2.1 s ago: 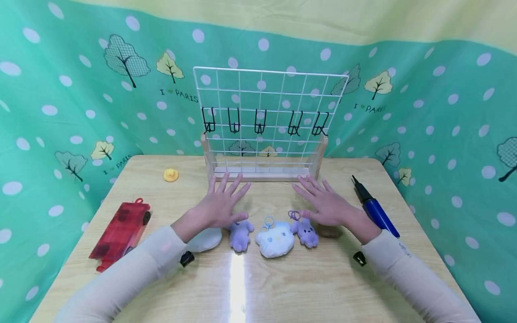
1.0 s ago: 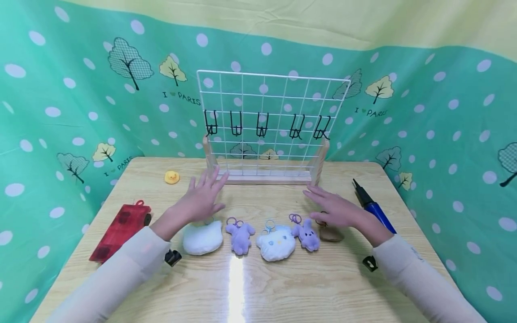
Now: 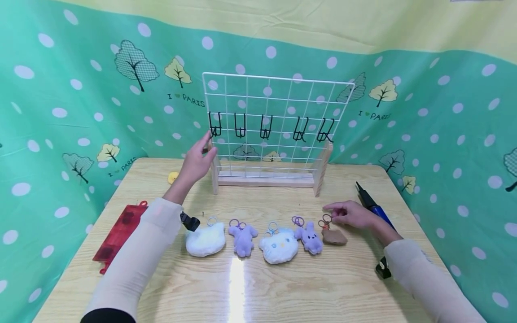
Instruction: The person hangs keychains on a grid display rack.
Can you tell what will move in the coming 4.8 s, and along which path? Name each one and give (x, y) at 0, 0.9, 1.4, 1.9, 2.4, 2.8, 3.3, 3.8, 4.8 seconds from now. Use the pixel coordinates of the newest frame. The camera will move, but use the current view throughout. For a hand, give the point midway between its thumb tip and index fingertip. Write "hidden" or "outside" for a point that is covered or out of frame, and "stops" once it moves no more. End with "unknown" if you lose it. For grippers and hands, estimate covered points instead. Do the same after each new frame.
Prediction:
brown plush keychain: (334, 236) (334, 236) (334, 236) (334, 237) (333, 234) (329, 225) (326, 206) (327, 187) (325, 166)
right hand: (327, 215) (326, 219) (328, 220) (327, 220) (328, 213) (330, 204) (332, 187) (334, 168) (335, 144)

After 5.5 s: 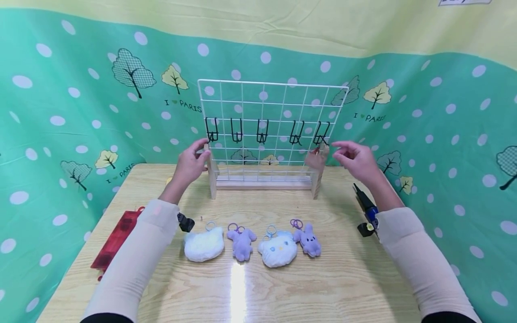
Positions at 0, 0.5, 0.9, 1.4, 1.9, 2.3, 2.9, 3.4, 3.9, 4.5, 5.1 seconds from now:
right hand: (331, 149) (326, 167) (319, 181) (311, 195) (301, 210) (299, 220) (296, 223) (296, 225) (297, 226) (299, 225) (299, 220)

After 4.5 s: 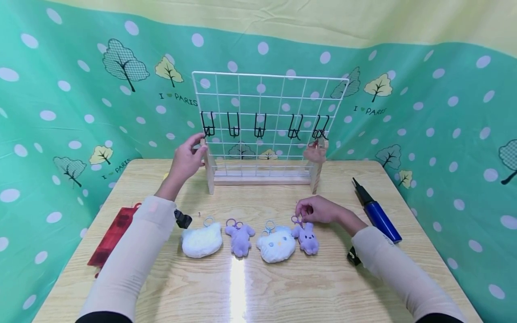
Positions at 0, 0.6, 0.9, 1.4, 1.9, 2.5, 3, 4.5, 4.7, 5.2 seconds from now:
purple bunny plush keychain: (306, 238) (307, 236) (307, 229) (303, 219) (299, 195) (299, 181) (295, 172) (293, 163) (294, 163) (291, 152)
right hand: (297, 220) (297, 215) (299, 210) (301, 199) (304, 182) (302, 165) (300, 152) (298, 141) (299, 142) (299, 150)

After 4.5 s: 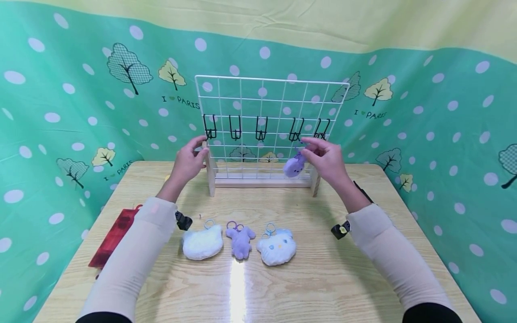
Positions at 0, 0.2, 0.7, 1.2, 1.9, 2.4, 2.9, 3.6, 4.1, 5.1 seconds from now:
purple bunny plush keychain: (294, 166) (294, 166) (291, 154) stops
right hand: (299, 144) (300, 144) (300, 153) (289, 169) (274, 199) (270, 215) (269, 223) (268, 229) (271, 228) (272, 219)

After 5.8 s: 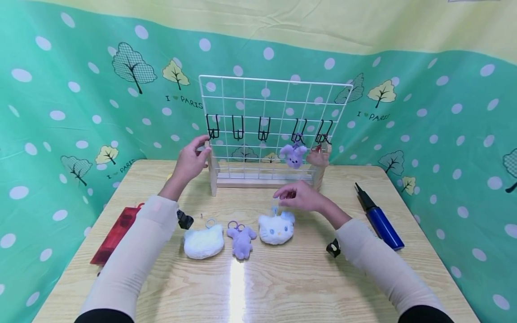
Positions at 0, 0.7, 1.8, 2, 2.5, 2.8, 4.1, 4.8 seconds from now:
white cat-head plush keychain: (276, 228) (276, 206) (268, 182) (266, 178) (266, 171) (264, 165) (263, 159) (263, 159)
left hand: (206, 140) (206, 140) (206, 141) (206, 141) (206, 141) (206, 142) (193, 155) (193, 214)
right hand: (274, 202) (277, 186) (269, 160) (267, 155) (266, 147) (265, 145) (297, 165) (337, 151)

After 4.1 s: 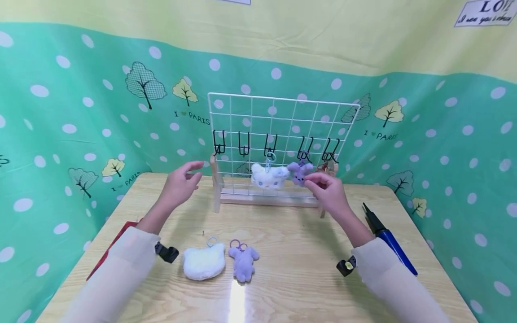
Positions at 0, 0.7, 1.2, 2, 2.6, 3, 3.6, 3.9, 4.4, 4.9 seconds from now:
white cat-head plush keychain: (204, 262) (204, 262) (204, 262) (204, 262) (205, 259) (205, 258) (205, 259) (204, 258) (207, 259) (217, 229)
left hand: (198, 168) (196, 229) (204, 239) (210, 241) (208, 244) (205, 241) (196, 242) (196, 236) (203, 227) (210, 212)
right hand: (303, 182) (344, 168) (339, 162) stops

